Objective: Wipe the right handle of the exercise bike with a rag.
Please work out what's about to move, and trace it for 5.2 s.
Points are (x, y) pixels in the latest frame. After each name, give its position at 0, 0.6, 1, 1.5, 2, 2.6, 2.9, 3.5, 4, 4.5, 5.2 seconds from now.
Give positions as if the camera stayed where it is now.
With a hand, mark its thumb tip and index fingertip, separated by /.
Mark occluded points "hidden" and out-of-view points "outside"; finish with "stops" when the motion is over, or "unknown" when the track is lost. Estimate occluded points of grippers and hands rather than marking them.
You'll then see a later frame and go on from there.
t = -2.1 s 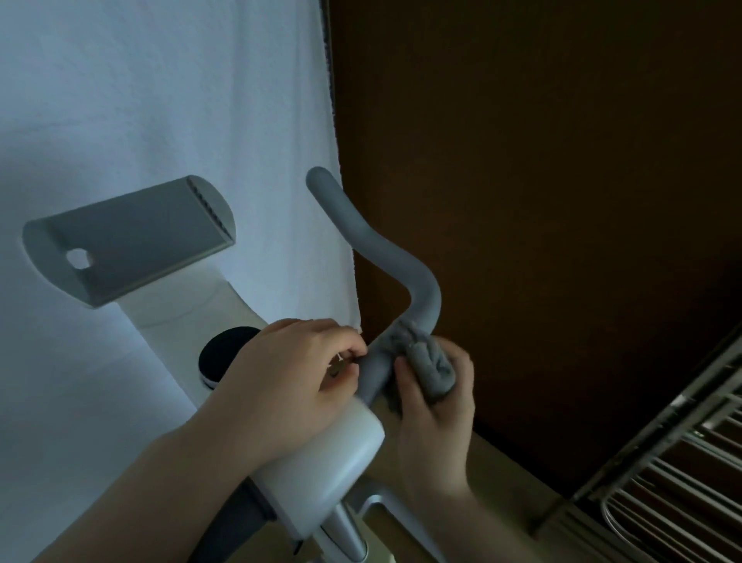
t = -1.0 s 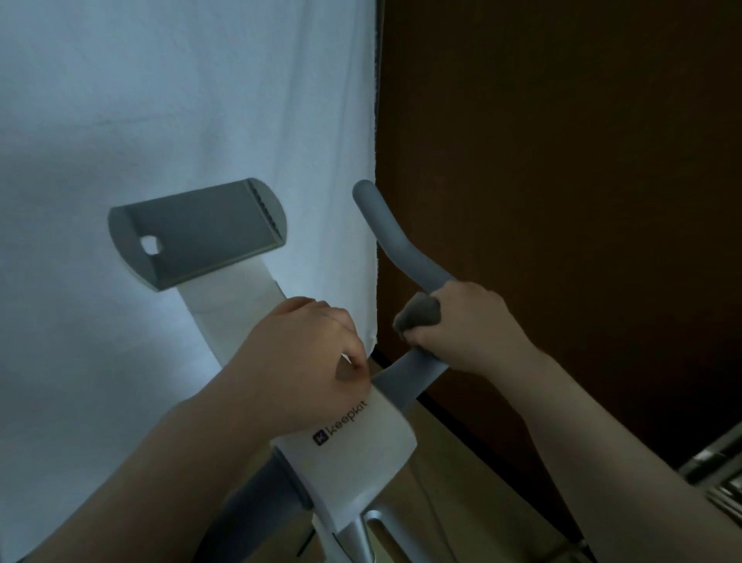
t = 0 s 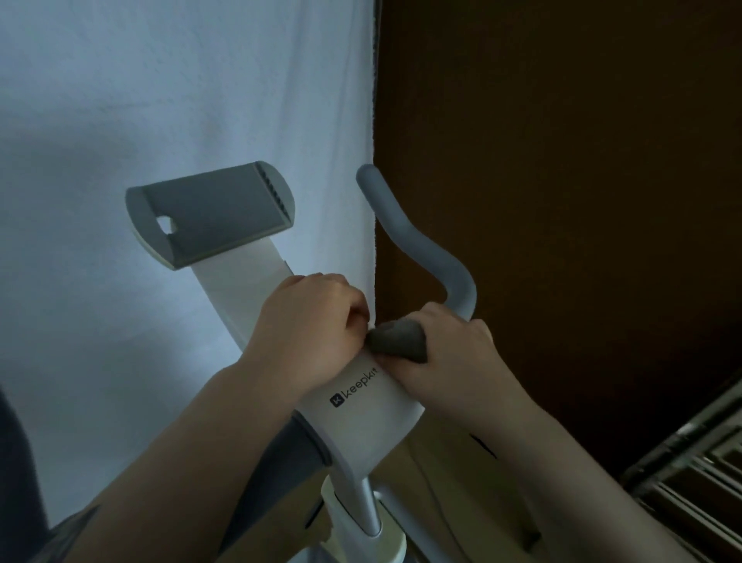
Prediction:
gray rag: (399, 340) (381, 318) (424, 338) (465, 314) (467, 311) (465, 316) (480, 314) (477, 339) (487, 323) (477, 341) (491, 317)
left hand: (360, 304)/(374, 311) (342, 306)/(365, 312) (363, 308)/(384, 319) (444, 342)/(438, 333) (446, 337)/(439, 326) (444, 337)/(438, 325) (442, 336)/(439, 324) (453, 325)/(457, 308) (448, 317)/(457, 305) (452, 318)/(457, 307) (443, 321)/(453, 305)
right hand: (371, 342)/(383, 335) (361, 319)/(363, 321) (405, 339)/(407, 321) (438, 315)/(456, 298) (450, 309)/(460, 296) (447, 317)/(452, 303) (459, 317)/(470, 300) (463, 330)/(483, 326) (476, 314)/(498, 314) (471, 328)/(478, 327) (482, 306)/(502, 308)

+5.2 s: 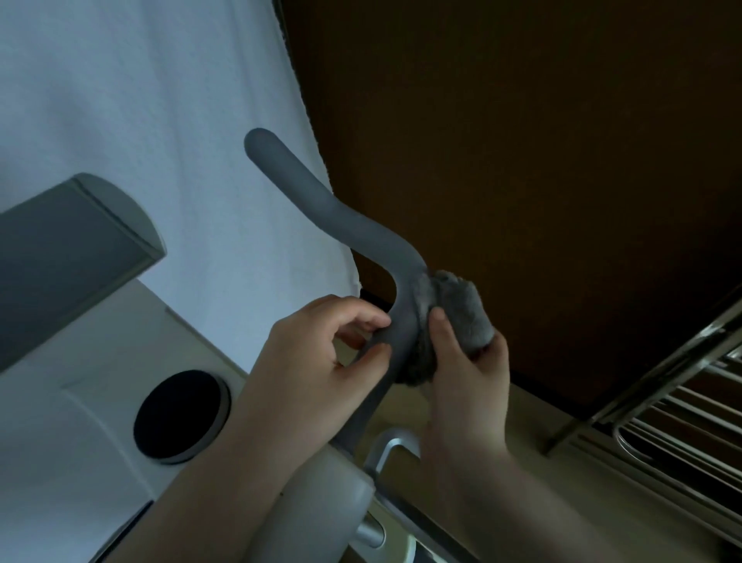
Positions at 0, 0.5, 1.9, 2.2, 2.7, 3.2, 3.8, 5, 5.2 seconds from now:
gray rag: (452, 318) (444, 337) (415, 278) (403, 274) (399, 261) (406, 259) (416, 295) (426, 252) (412, 267)
left hand: (386, 347)/(396, 322) (390, 345)/(399, 326) (390, 339)/(388, 332) stops
right hand: (438, 306)/(465, 302) (418, 331)/(442, 325) (394, 291)/(416, 263) (391, 286)/(406, 258) (387, 277)/(401, 249) (390, 270)/(408, 238) (397, 305)/(417, 272) (404, 257)/(428, 237) (400, 281)/(411, 248)

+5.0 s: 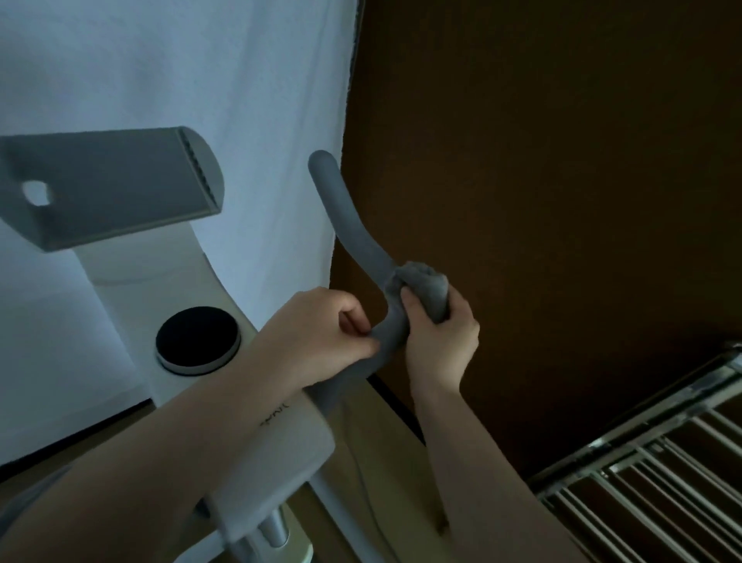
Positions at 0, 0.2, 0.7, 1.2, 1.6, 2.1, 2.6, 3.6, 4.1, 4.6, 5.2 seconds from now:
gray rag: (422, 289) (409, 296) (384, 251) (386, 258) (384, 256) (395, 270) (390, 274) (381, 284) (362, 265) (357, 272) (373, 284)
right hand: (406, 286)/(426, 279) (397, 303)/(412, 282) (375, 258)/(383, 239) (379, 262)/(390, 243) (377, 261)/(388, 241) (385, 274)/(397, 256) (386, 288)/(400, 273) (377, 305)/(373, 277) (355, 276)/(352, 249) (350, 275)/(349, 265) (374, 299)/(354, 277)

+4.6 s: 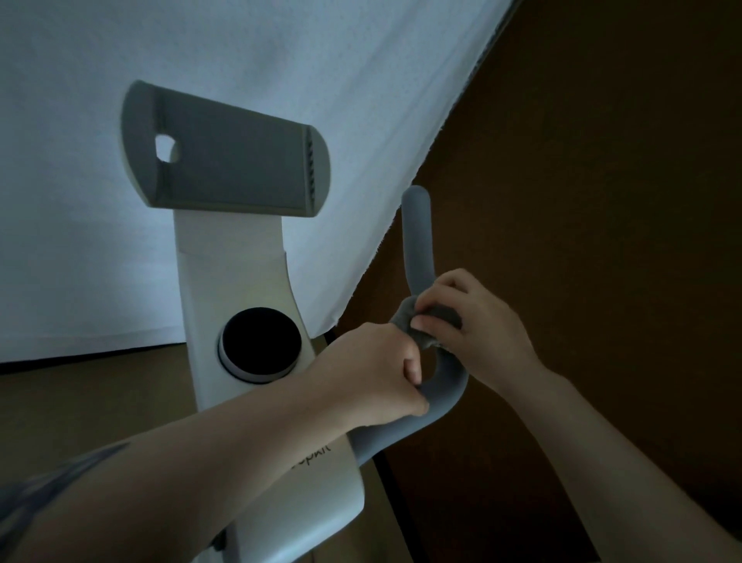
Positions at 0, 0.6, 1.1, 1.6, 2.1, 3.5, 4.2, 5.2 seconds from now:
gray rag: (422, 320) (434, 338) (438, 335) (424, 285) (412, 273) (417, 215) (396, 251) (446, 325)
right hand: (415, 321)/(416, 309) (429, 352)/(417, 324) (435, 348)/(426, 315) (432, 290)/(416, 263) (419, 267)/(403, 247) (424, 213)/(422, 190) (403, 240)/(392, 222) (454, 322)/(446, 299)

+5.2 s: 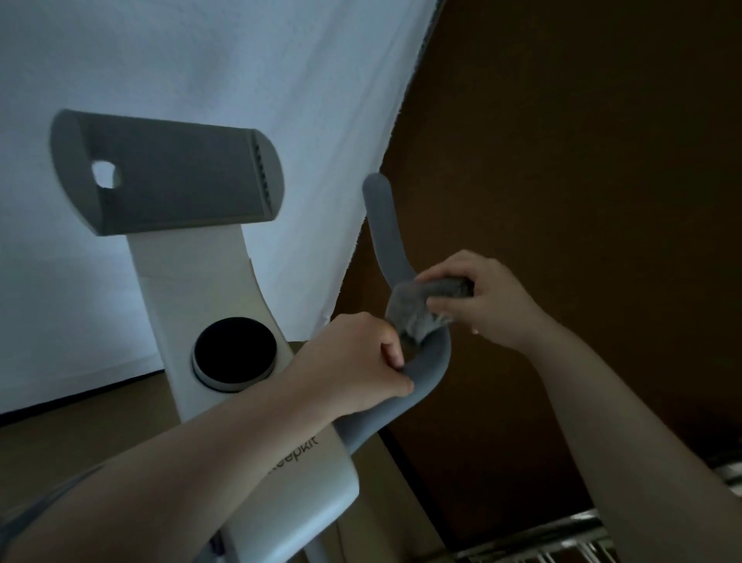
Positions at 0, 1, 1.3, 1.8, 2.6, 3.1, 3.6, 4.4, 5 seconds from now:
gray rag: (421, 305) (450, 356) (451, 365) (467, 368) (453, 390) (451, 326) (451, 311) (427, 263) (430, 269)
left hand: (412, 378)/(408, 371) (417, 383)/(412, 372) (417, 381)/(410, 373) (416, 382)/(410, 375) (420, 386)/(429, 371) (451, 362)/(449, 326) (453, 344)/(434, 288) (455, 351)/(440, 308) (468, 335)/(453, 320)
right hand: (428, 301)/(417, 280) (435, 360)/(457, 329) (443, 364)/(470, 345) (444, 368)/(483, 351) (441, 385)/(466, 362) (457, 322)/(457, 306) (448, 305)/(457, 292) (422, 265)/(430, 247) (423, 266)/(428, 254)

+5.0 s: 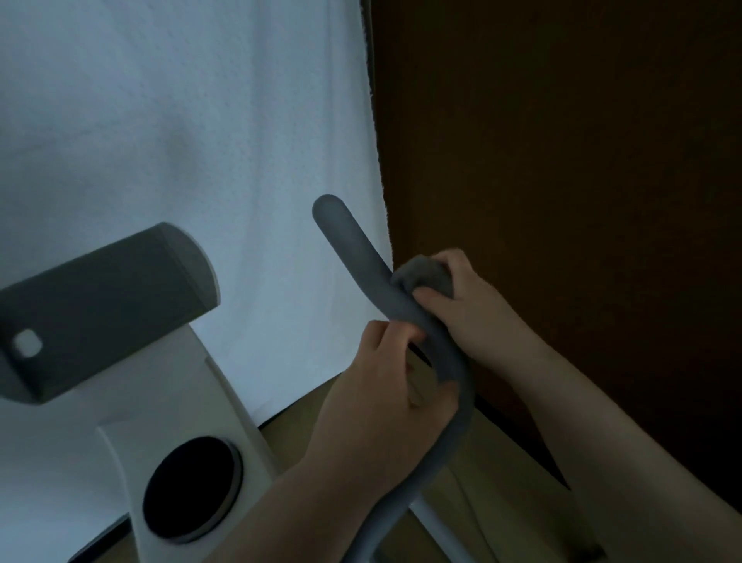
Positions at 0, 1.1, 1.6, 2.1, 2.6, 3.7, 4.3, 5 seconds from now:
gray rag: (423, 279) (343, 190) (303, 198) (305, 189) (303, 183) (369, 229) (443, 312) (427, 428)
left hand: (473, 368)/(449, 353) (461, 377)/(443, 345) (467, 373)/(446, 333) (461, 373)/(450, 350) (460, 370)/(447, 372) (459, 372)/(450, 341) (461, 379)/(439, 383) (362, 491)/(379, 470)
right hand: (411, 280)/(417, 259) (339, 204)/(344, 176) (303, 218)/(289, 191) (294, 203)/(297, 187) (298, 184)/(306, 172) (359, 231)/(365, 211) (432, 325)/(428, 290) (414, 443)/(430, 397)

